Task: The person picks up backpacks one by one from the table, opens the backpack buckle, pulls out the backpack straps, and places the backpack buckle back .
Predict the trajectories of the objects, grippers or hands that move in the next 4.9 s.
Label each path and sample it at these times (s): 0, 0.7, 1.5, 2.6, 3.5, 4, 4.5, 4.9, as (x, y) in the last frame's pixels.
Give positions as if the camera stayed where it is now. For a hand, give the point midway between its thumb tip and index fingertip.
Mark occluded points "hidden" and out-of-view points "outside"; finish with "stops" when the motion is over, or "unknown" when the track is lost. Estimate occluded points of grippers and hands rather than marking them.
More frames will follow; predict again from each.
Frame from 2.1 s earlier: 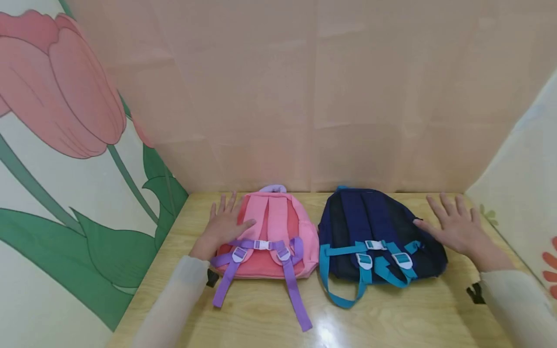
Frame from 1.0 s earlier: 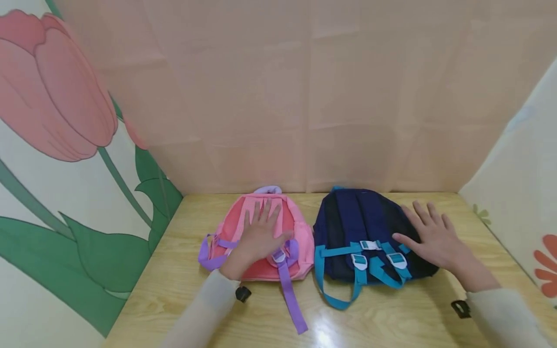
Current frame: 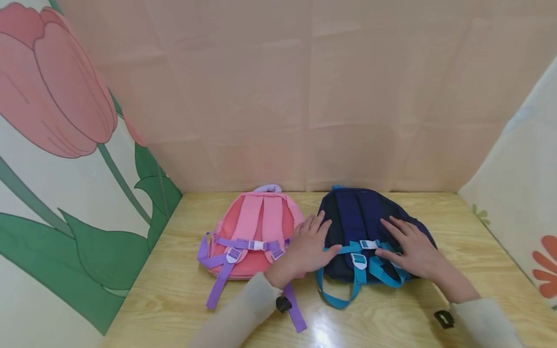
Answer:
left hand: (347, 233) (367, 241) (377, 245) stops
right hand: (390, 237) (385, 243) (384, 248) (384, 246) (388, 244) (390, 244) (389, 245) (384, 241)

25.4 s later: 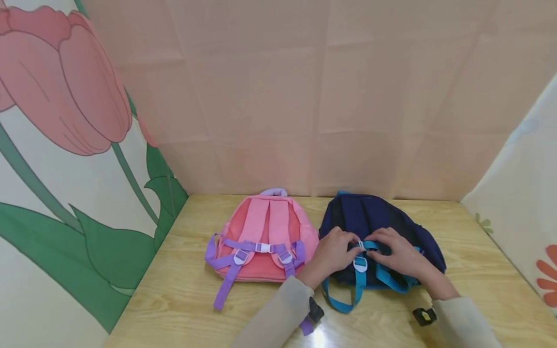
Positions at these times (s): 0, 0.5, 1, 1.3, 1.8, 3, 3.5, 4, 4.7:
right hand: (378, 249) (376, 249) (376, 248) (377, 248) (381, 247) (391, 248) (394, 248) (397, 249) (401, 249)

